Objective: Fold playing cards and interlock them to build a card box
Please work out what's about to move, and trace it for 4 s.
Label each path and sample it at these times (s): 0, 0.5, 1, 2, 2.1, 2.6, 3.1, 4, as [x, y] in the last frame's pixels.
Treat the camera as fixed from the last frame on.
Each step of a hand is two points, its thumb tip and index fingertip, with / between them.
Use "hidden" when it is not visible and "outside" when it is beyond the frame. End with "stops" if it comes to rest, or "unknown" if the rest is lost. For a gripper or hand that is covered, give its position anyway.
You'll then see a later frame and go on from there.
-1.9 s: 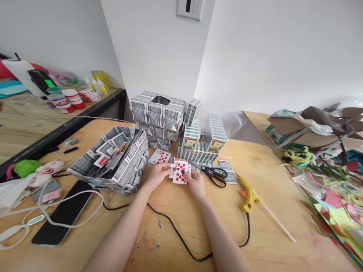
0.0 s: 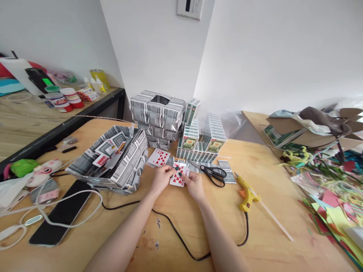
left hand: [177, 170]/[173, 176] [174, 167]/[172, 175] [177, 173]/[181, 171] [177, 171]/[173, 177] stops
right hand: [182, 174]/[183, 182] [182, 174]/[181, 181] [184, 173]/[182, 175] [184, 173]/[183, 179] [184, 173]/[184, 180] [182, 174]/[187, 183] [182, 175]/[185, 183] [186, 171]/[183, 172]

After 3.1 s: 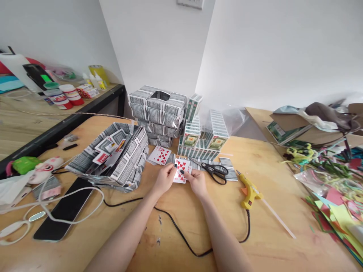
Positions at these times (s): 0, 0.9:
right hand: [183, 173]/[186, 181] [187, 168]/[184, 170]

